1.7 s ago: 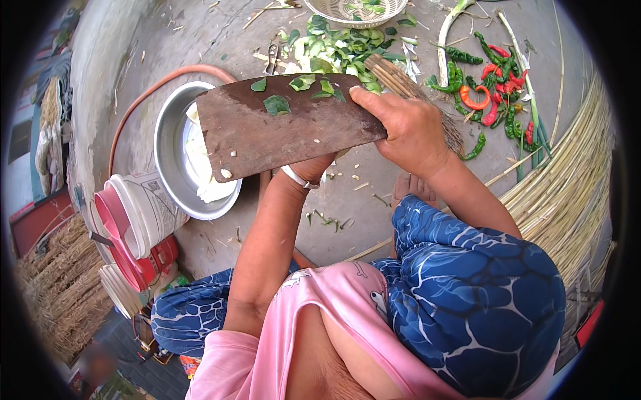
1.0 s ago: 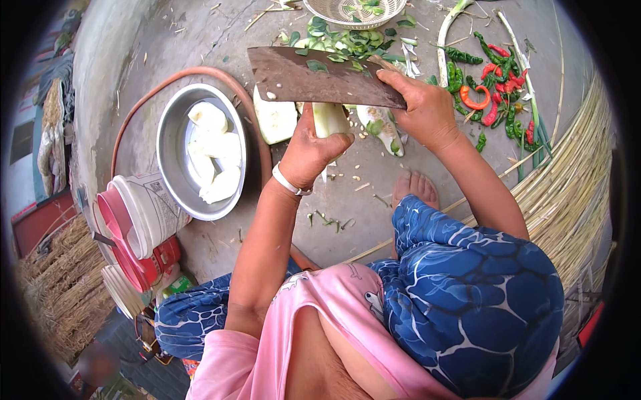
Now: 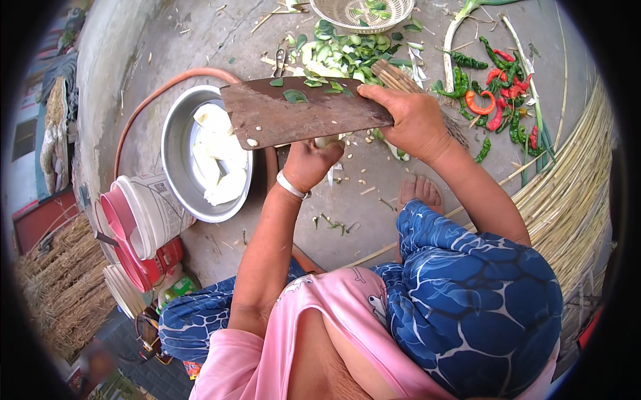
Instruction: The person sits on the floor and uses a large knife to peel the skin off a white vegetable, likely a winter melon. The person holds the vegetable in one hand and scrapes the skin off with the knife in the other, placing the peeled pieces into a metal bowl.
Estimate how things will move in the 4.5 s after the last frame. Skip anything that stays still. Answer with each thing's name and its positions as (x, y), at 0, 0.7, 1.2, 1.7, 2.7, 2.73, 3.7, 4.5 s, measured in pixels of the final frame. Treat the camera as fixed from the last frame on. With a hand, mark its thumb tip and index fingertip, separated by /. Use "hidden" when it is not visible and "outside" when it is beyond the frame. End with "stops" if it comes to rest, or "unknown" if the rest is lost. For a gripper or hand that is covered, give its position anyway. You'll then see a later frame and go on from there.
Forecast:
large rusty cleaver: (302, 110) (356, 57) (280, 150) (292, 128) (286, 134) (288, 135) (318, 102) (294, 110)
long pale peeled gourd piece: (324, 140) (311, 96) (297, 87) (305, 79) (305, 77) (306, 77) (315, 141) (332, 148)
left hand: (340, 146)/(340, 119) (336, 138)/(317, 86) (289, 143)/(295, 109) (287, 116)/(317, 95) (286, 122)/(315, 99) (288, 122)/(316, 100) (305, 106)/(318, 83) (304, 109)/(332, 93)
right hand: (375, 116)/(362, 91) (400, 104)/(392, 82) (367, 143)/(348, 113) (367, 131)/(355, 102) (364, 134)/(351, 105) (365, 134)/(351, 105) (385, 124)/(373, 93) (371, 122)/(358, 93)

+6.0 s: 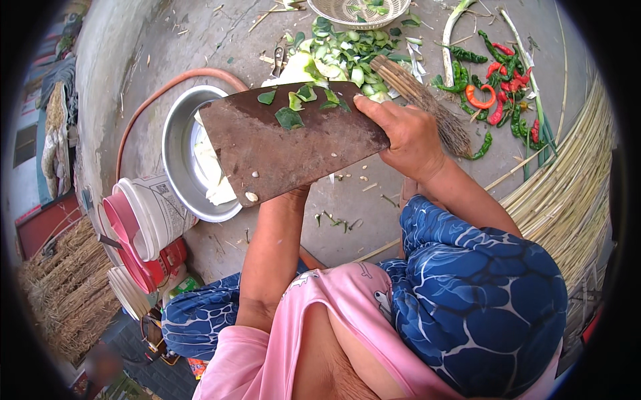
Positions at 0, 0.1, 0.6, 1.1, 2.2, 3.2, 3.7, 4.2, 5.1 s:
large rusty cleaver: (292, 138) (295, 131) (311, 127) (292, 140) (311, 116) (385, 50) (381, 58) (367, 56) (303, 134)
long pale peeled gourd piece: (298, 73) (298, 69) (299, 68) (300, 71) (309, 67) (326, 125) (326, 128) (324, 129) (322, 79)
left hand: (269, 104)/(298, 84) (271, 103)/(300, 83) (271, 96)/(303, 71) (273, 101)/(294, 82) (267, 100)/(307, 80) (301, 113)/(340, 103) (301, 115)/(341, 103) (300, 112)/(336, 102) (273, 108)/(309, 89)
right hand: (376, 132)/(355, 101) (377, 130)/(357, 99) (384, 121)/(370, 92) (387, 134)/(355, 99) (388, 127)/(376, 98) (402, 79)/(405, 89) (400, 89)/(406, 98) (397, 105)/(399, 102) (393, 136)/(363, 103)

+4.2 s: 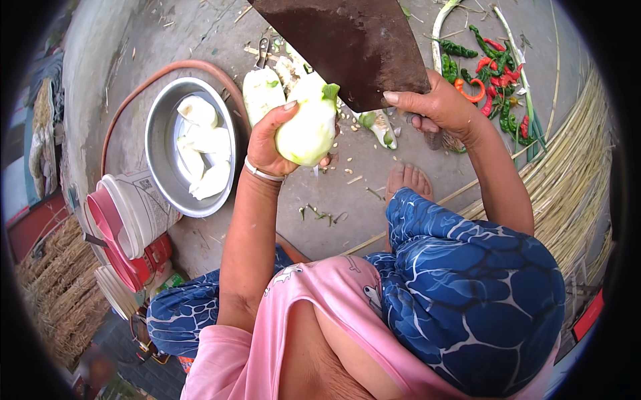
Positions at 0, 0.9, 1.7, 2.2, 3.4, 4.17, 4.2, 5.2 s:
large rusty cleaver: (356, 46) (287, 125) (345, 40) (291, 107) (294, 126) (276, 139) (275, 138) (267, 156)
long pale peeled gourd piece: (309, 120) (308, 70) (308, 100) (296, 61) hidden hidden hidden hidden
left hand: (284, 102)/(322, 92) (257, 99)/(294, 80) (285, 86)/(310, 72) (264, 92)/(301, 75) (269, 97)/(291, 77) (256, 111)/(265, 90) (259, 112)/(266, 90) (259, 130)/(257, 101)
right hand: (385, 96)/(387, 93) (380, 129)/(350, 94) (376, 108)/(371, 88) (373, 121)/(354, 90) (388, 114)/(363, 91) (371, 117)/(339, 94) (371, 117)/(339, 93) (362, 122)/(336, 100)

